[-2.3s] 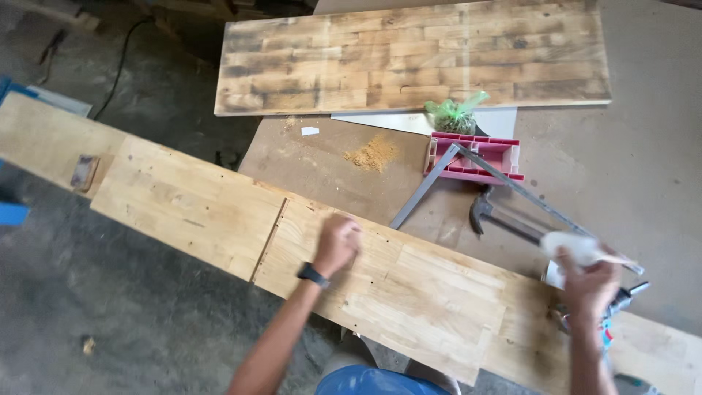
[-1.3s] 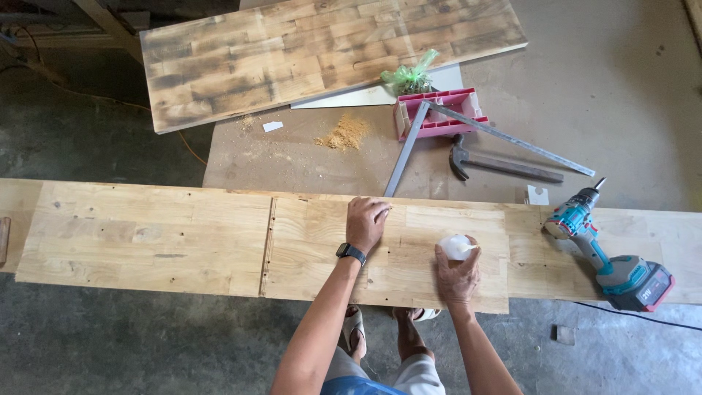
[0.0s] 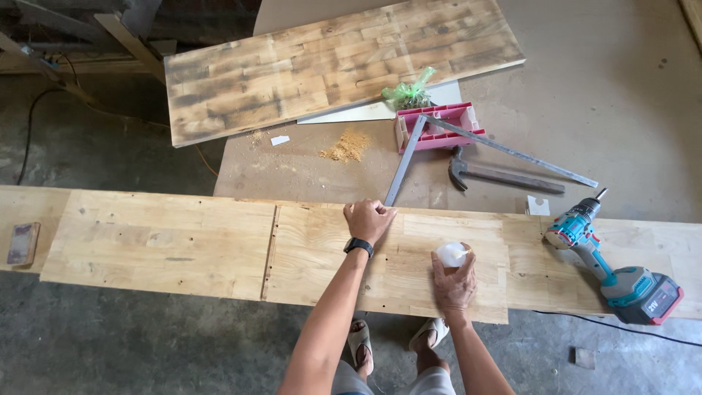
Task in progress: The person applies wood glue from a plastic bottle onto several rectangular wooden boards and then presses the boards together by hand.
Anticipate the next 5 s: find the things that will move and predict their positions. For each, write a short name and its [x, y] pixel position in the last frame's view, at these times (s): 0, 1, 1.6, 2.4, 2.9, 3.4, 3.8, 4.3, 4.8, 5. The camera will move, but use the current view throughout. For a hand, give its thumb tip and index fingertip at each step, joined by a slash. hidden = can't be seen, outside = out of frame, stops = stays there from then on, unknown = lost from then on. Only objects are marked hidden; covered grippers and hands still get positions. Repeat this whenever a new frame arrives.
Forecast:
left hand: [392, 212]/[383, 216] [388, 217]/[387, 215] [392, 215]/[391, 217] [394, 216]/[390, 216] [392, 217]/[391, 216] [393, 209]/[389, 215] [384, 224]/[392, 211] [391, 230]/[394, 212] [340, 164]/[337, 161] [339, 160]/[338, 162]

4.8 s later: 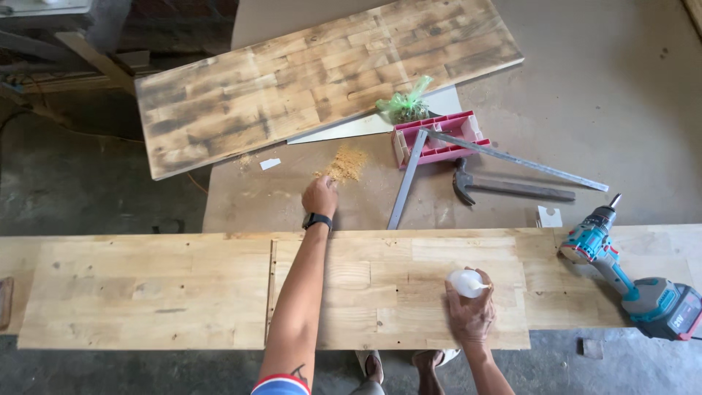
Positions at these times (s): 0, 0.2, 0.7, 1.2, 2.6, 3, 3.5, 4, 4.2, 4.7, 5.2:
left hand: [335, 183]/[331, 179] [334, 178]/[333, 180] [392, 243]/[389, 242] [389, 246]/[390, 236] [399, 243]/[391, 239] [388, 241]/[387, 238] [389, 242]/[390, 238] [395, 247]/[394, 241] [393, 244]/[393, 240] stops

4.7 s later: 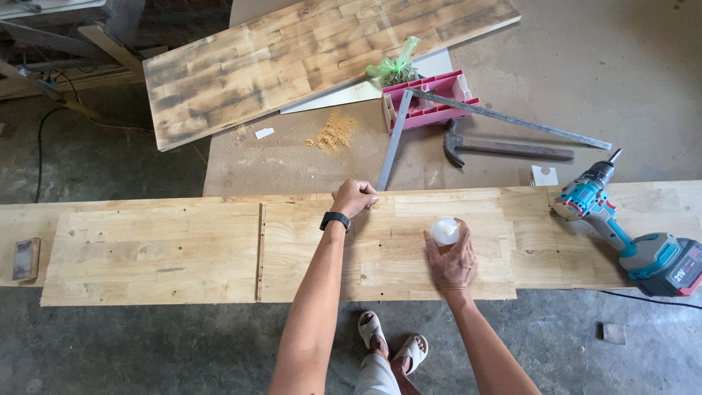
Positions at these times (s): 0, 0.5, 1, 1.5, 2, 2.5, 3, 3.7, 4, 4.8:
left hand: [374, 201]/[377, 199] [378, 201]/[379, 198] [386, 199]/[377, 202] [379, 203]/[379, 200] [379, 201]/[380, 200] [376, 212]/[377, 198] [381, 202]/[381, 197] [381, 197]/[380, 198] [380, 190]/[374, 201] [368, 176]/[373, 190]

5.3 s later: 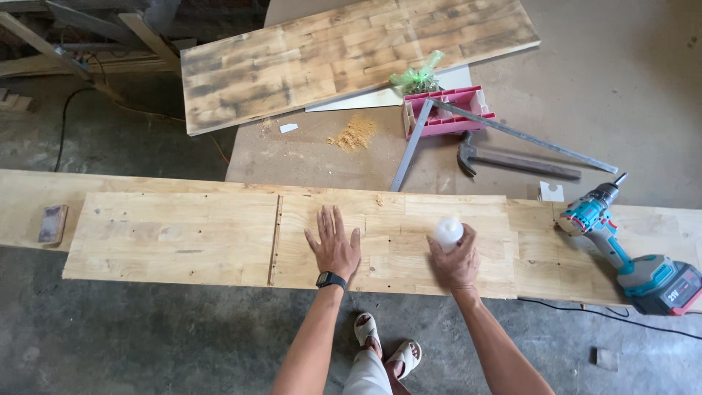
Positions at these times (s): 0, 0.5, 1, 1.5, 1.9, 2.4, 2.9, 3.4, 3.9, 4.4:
white plastic glue bottle: [448, 233] [429, 225] [425, 225] [425, 223] [425, 221] [425, 216] [425, 213] [422, 209] [421, 205] [428, 233]
left hand: [358, 231]/[336, 209] [358, 230]/[338, 208] [358, 229]/[337, 207] [359, 229]/[338, 207] [359, 229]/[339, 206] [360, 229]/[338, 207] [359, 229]/[339, 206] [359, 230]/[339, 206] [360, 230]/[338, 206] [365, 238]/[352, 216]
right hand: [427, 238]/[459, 225] [419, 231]/[431, 218] [414, 227]/[423, 218] [414, 225]/[423, 217] [414, 224]/[424, 217] [415, 221]/[425, 213] [413, 217]/[426, 210] [415, 215]/[427, 207] [416, 211]/[428, 205] [412, 248]/[424, 228]

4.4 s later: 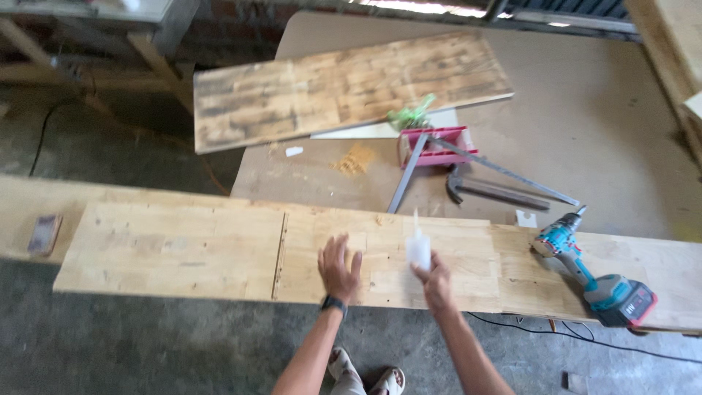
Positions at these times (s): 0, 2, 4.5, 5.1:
white plastic glue bottle: [418, 250] outside outside outside
left hand: [361, 255]/[349, 234] outside outside outside
right hand: [404, 264]/[415, 247] [268, 242]/[268, 221] [82, 45]/[105, 48] outside

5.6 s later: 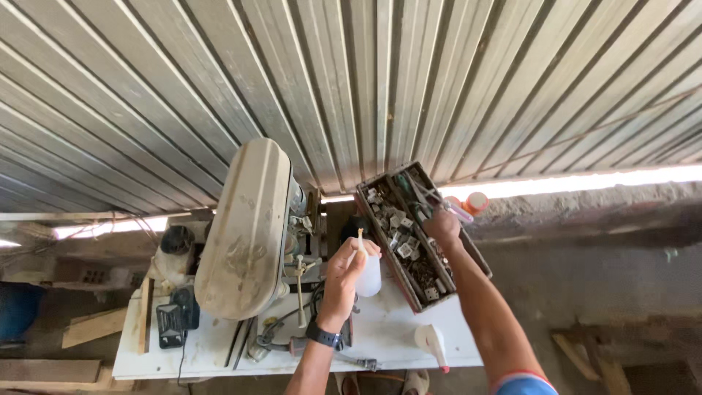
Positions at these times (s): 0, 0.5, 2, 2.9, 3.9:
white plastic glue bottle: [367, 271] [405, 260] [423, 265] outside outside
green-handled scissors: [426, 204] [478, 254] [450, 254] outside hidden
left hand: [363, 252]/[372, 259] [405, 231]/[412, 242] [424, 229]/[427, 236] [496, 381]/[510, 376] outside
right hand: [430, 219]/[436, 207] [495, 292]/[456, 241] [433, 271]/[443, 231] [535, 385]/[563, 386] outside

